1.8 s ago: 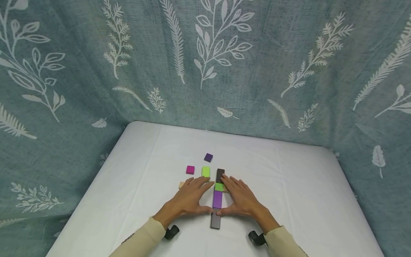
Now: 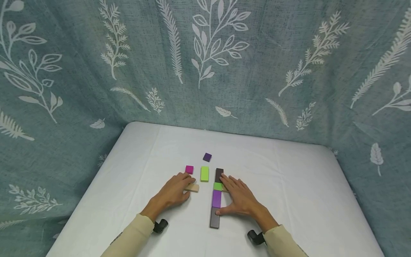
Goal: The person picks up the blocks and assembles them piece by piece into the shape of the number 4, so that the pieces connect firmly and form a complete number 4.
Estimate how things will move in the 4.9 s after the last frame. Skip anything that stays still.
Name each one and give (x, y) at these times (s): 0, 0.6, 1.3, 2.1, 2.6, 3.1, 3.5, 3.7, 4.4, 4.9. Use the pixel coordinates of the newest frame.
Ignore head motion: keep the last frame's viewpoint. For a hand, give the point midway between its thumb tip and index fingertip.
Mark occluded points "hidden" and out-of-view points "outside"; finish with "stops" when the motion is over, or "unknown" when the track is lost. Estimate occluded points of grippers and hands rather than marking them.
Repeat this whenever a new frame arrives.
long natural wood block: (189, 186) (190, 187) (195, 188) (200, 187) (203, 186) stops
left hand: (197, 184) (197, 185) (201, 185) (208, 184) (210, 184) (211, 183) stops

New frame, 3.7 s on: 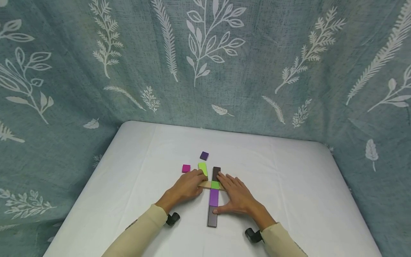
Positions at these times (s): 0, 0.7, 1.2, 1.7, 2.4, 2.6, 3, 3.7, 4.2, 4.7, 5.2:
left hand: (210, 182) (210, 181) (210, 179) (206, 172) (201, 167) (199, 167) (197, 166) (194, 166) (193, 167) (193, 169) (193, 173)

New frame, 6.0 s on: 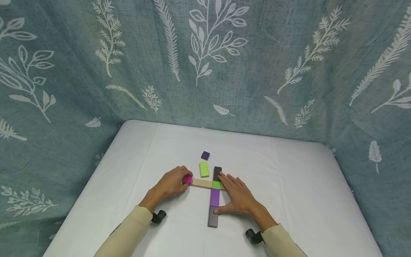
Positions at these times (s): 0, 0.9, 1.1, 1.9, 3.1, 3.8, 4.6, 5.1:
left hand: (195, 179) (196, 179) (198, 179) (202, 167) (209, 166) (209, 167) (208, 166) (205, 166)

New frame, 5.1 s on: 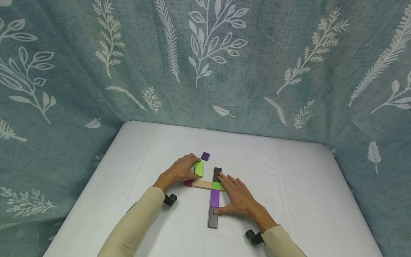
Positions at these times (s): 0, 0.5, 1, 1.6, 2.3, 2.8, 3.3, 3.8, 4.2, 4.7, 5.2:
left hand: (205, 167) (201, 167) (198, 168) (198, 169) (198, 170) (196, 171) (196, 170) (196, 170) (197, 170) (199, 162) (201, 157)

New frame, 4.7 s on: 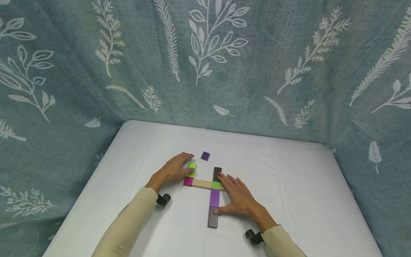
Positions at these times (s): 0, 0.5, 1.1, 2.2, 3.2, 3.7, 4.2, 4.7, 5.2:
dark purple square block: (205, 156) (205, 156) (205, 156) (205, 156) (205, 156) (201, 155) (197, 156) (194, 158) (194, 160)
left hand: (199, 162) (201, 157) (206, 154) (211, 154) (212, 155) (209, 155) (204, 156) (201, 157) (201, 158)

